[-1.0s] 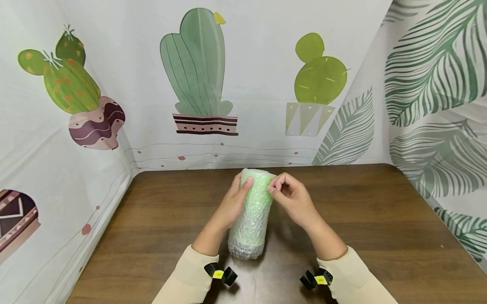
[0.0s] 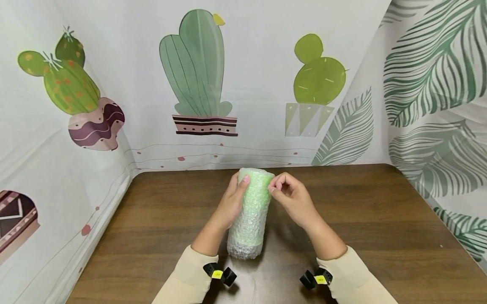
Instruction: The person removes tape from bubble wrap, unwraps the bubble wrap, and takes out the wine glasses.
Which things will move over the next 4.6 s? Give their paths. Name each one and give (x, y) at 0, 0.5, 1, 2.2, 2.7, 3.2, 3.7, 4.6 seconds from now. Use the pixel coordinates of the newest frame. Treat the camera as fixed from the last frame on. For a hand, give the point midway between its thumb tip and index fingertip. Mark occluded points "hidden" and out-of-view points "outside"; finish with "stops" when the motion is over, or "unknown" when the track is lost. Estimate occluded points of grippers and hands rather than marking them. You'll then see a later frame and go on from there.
right hand: (277, 192) (276, 190) (274, 186) (268, 185) (267, 186) (268, 184) stops

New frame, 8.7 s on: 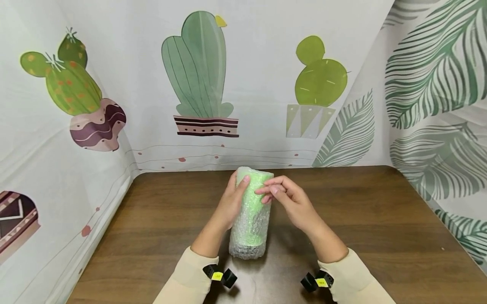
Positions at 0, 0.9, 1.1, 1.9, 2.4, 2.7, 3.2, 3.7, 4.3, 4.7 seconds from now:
right hand: (270, 188) (270, 189) (271, 189) (275, 185) (275, 185) (275, 185) (277, 185) stops

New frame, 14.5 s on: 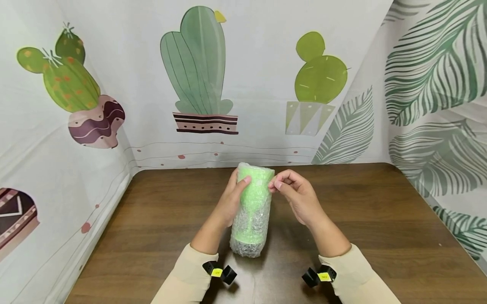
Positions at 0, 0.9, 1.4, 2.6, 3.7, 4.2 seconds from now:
left hand: (249, 171) (245, 169) (244, 169) (239, 166) stops
right hand: (278, 185) (276, 181) (279, 178) (283, 175) (279, 185) (271, 183)

